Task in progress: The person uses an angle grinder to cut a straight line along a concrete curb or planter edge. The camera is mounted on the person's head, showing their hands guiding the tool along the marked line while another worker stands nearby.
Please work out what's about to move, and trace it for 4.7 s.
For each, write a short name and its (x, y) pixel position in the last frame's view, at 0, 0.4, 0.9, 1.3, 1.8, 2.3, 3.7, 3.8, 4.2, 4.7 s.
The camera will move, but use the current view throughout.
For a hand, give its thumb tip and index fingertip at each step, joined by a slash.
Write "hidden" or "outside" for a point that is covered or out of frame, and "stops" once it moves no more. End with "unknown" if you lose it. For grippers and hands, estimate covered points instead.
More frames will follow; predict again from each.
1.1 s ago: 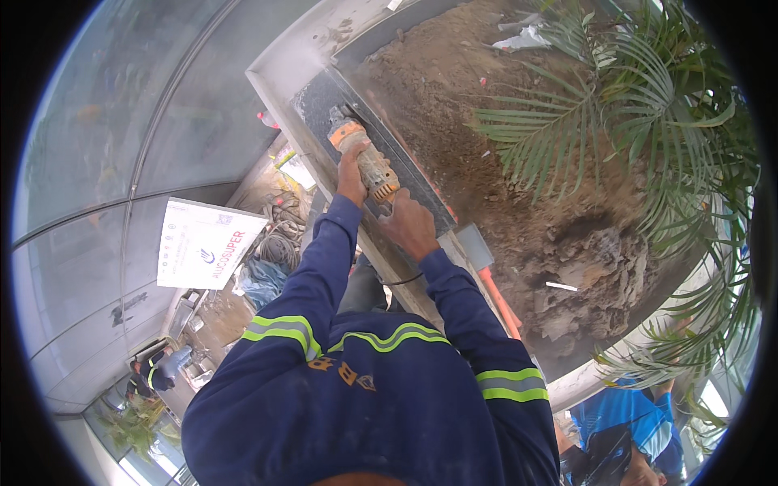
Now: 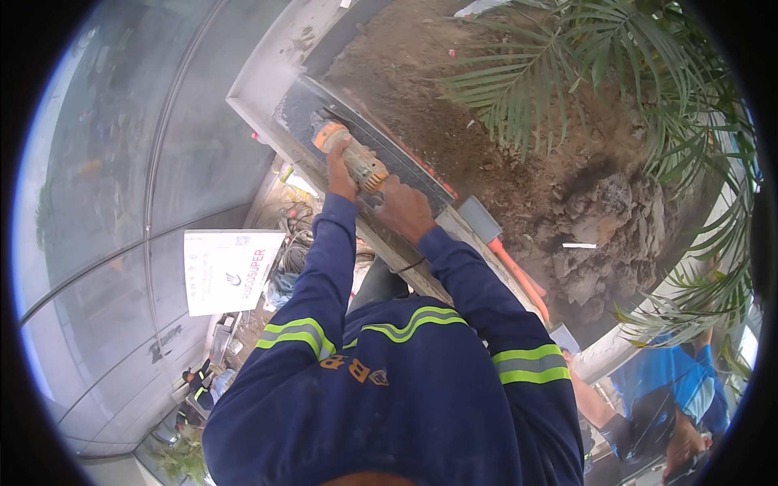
orange and grey angle grinder: (350, 153) (354, 155) (357, 154) (360, 158) (364, 161) (366, 163) (375, 170) (377, 172) (365, 181) (335, 202)
left hand: (346, 139)/(352, 137) (350, 140)/(357, 138) (352, 140)/(358, 139) (355, 144)/(361, 141) (360, 148)/(364, 143) (363, 150)/(368, 146) (373, 157)/(378, 157) (374, 155)/(378, 155) (355, 169)/(367, 163) (313, 201)/(342, 178)
right hand: (380, 205)/(393, 190) (388, 205)/(399, 192) (390, 205)/(400, 194) (389, 213)/(404, 198) (396, 216)/(409, 201) (400, 218)/(413, 204) (410, 226)/(422, 212) (410, 225)/(423, 211) (400, 238)/(417, 222) (377, 282)/(382, 269)

